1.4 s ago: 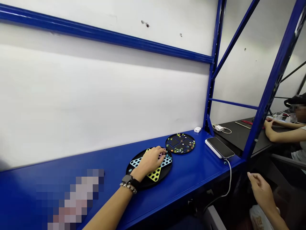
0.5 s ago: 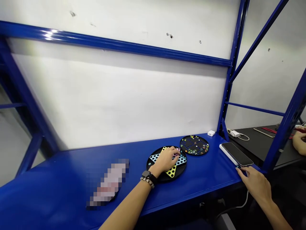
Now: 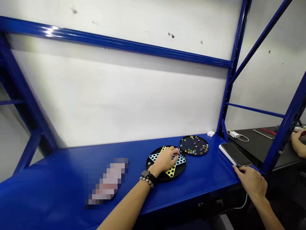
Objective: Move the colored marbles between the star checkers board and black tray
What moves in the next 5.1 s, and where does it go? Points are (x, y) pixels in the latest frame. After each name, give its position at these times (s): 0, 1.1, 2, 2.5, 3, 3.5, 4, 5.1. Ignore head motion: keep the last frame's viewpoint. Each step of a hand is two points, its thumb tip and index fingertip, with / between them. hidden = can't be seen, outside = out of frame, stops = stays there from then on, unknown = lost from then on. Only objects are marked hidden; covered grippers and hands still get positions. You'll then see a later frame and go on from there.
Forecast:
small glass marble: (236, 167) (181, 151) hidden hidden hidden hidden hidden hidden
right hand: (236, 165)/(238, 169) (183, 152)/(181, 151) unknown

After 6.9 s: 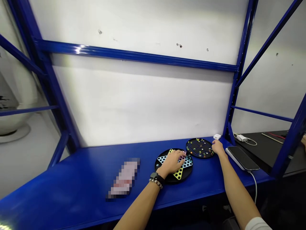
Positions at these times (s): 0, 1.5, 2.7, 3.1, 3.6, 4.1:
right hand: (213, 146)/(212, 143) (205, 139)/(203, 143) (207, 142)/(206, 142) (205, 142)/(204, 143) (193, 148)/(194, 145) (195, 142)/(196, 144)

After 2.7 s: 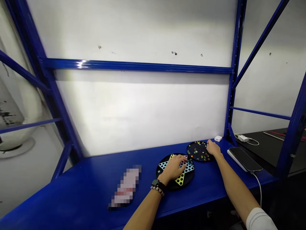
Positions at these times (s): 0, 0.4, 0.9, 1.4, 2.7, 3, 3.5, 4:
right hand: (208, 145)/(207, 145) (206, 144)/(205, 145) (194, 151)/(195, 148) (197, 145)/(197, 147) (198, 160)/(198, 160) (197, 156)/(196, 159) (191, 157)/(191, 160) (184, 169)/(185, 175)

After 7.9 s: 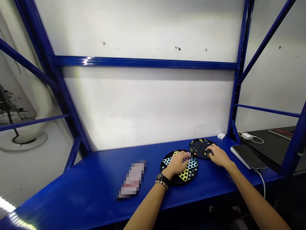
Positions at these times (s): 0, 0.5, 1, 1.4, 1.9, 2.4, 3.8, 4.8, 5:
right hand: (211, 153)/(207, 151) (210, 155)/(209, 154) (213, 133)/(213, 137) (214, 150)/(216, 150) (211, 138)/(212, 142) (206, 158)/(211, 158) (203, 136)/(204, 138) (200, 140)/(200, 138) (200, 140)/(201, 141)

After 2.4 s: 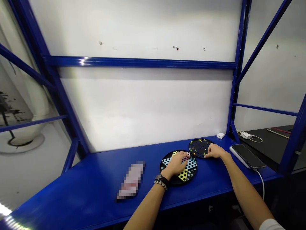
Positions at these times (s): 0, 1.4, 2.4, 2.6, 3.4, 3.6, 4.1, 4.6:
left hand: (186, 161)/(191, 159) (186, 161)/(189, 159) (185, 162)/(189, 160) (185, 162)/(189, 160) (172, 146)/(175, 145) (165, 142)/(167, 144) (160, 142)/(165, 144) (159, 142)/(164, 145)
right hand: (206, 158)/(210, 157) (202, 136)/(203, 137) (199, 140)/(199, 137) (199, 140)/(200, 140) (187, 136)/(188, 137) (169, 150)/(170, 149) (165, 153)/(166, 153) (164, 156)/(164, 153)

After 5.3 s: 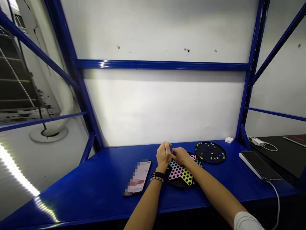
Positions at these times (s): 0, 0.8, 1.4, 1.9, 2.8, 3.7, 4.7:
left hand: (166, 143)/(171, 147) (172, 146)/(174, 148) (176, 149)/(177, 151) stops
right hand: (170, 154)/(172, 156) (175, 152)/(175, 151) (201, 146)/(197, 143) (199, 146)/(197, 144) (198, 146)/(197, 145) (198, 144)/(200, 147) (215, 138)/(217, 139)

